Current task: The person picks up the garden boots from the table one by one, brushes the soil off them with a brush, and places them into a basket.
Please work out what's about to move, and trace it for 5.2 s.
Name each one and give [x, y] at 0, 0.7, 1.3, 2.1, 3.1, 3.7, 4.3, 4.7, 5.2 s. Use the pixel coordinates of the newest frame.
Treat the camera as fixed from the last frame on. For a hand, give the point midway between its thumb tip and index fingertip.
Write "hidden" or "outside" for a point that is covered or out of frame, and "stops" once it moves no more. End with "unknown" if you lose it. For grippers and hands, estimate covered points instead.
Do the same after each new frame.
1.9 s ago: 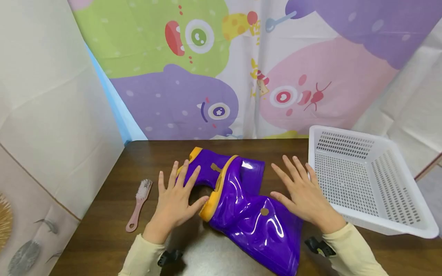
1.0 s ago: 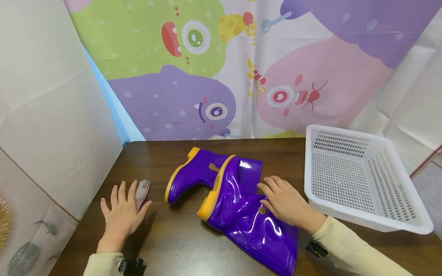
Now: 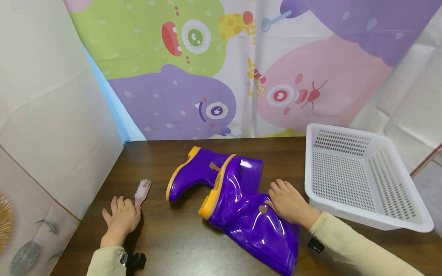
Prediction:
pink cleaning brush: [139, 202] [138, 200] [131, 192] [136, 168] [160, 160] [178, 158] [201, 158] [210, 164] [221, 169]
purple rubber boot with yellow sole: [245, 215] [243, 214] [243, 212] [239, 209] [235, 202] [237, 193] [242, 187] [248, 187] [248, 185]
left hand: [136, 203] [137, 205] [131, 196] [138, 177] [159, 169] [174, 167] [192, 169] [201, 173] [210, 175]
right hand: [264, 195] [261, 192] [261, 190] [268, 176] [269, 168] [257, 146] [262, 139] [269, 140] [271, 143]

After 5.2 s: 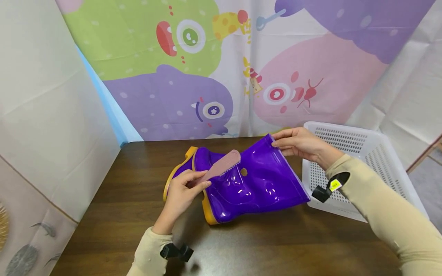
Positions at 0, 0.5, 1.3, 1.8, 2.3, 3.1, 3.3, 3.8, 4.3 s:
pink cleaning brush: [217, 169] [230, 174] [229, 181] [225, 177] [232, 174] [234, 180] [231, 182] [229, 180] [232, 174]
left hand: [207, 175] [219, 181] [219, 185] [214, 182] [221, 178] [222, 184] [218, 184] [214, 182] [220, 176]

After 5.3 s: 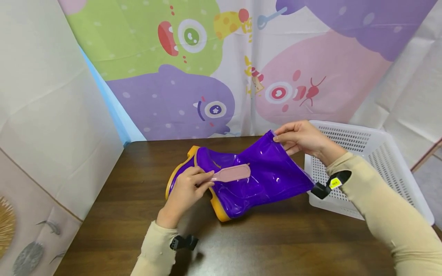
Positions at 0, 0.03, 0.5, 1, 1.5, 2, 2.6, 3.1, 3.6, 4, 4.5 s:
pink cleaning brush: [224, 175] [224, 175] [217, 175] [229, 172] [223, 172] [213, 174] [196, 172] [215, 178] [198, 178] [184, 185] [165, 180]
left hand: [213, 176] [212, 176] [205, 176] [215, 174] [210, 174] [200, 177] [185, 176] [202, 180] [187, 179] [174, 186] [154, 184]

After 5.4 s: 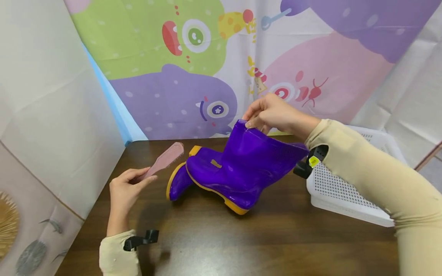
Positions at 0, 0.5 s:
purple rubber boot with yellow sole: [244, 169] [253, 153]
right hand: [242, 126] [249, 105]

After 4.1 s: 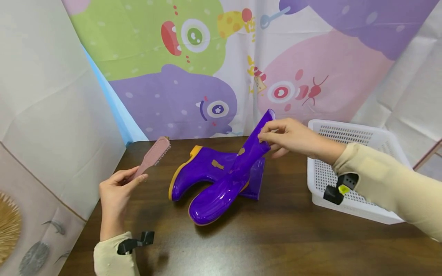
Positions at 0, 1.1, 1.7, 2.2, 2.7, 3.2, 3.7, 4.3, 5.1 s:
pink cleaning brush: [150, 159] [156, 159] [162, 161] [181, 162] [211, 163] [239, 162] [249, 163] [242, 166] [237, 159]
purple rubber boot with yellow sole: [236, 172] [246, 179] [251, 179] [255, 176] stops
left hand: [144, 170] [150, 169] [155, 170] [172, 171] [200, 170] [226, 167] [236, 168] [228, 171] [224, 167]
right hand: [256, 141] [292, 157] [290, 150] [289, 142] [287, 139] [281, 135] [281, 136] [281, 136] [277, 134]

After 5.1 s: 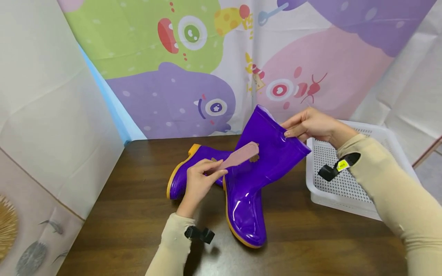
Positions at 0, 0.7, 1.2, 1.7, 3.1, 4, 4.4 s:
pink cleaning brush: [235, 158] [243, 166] [233, 168] [221, 163] [217, 166] [166, 164] hidden
left hand: [222, 166] [230, 170] [219, 173] [207, 168] [205, 171] [160, 172] unknown

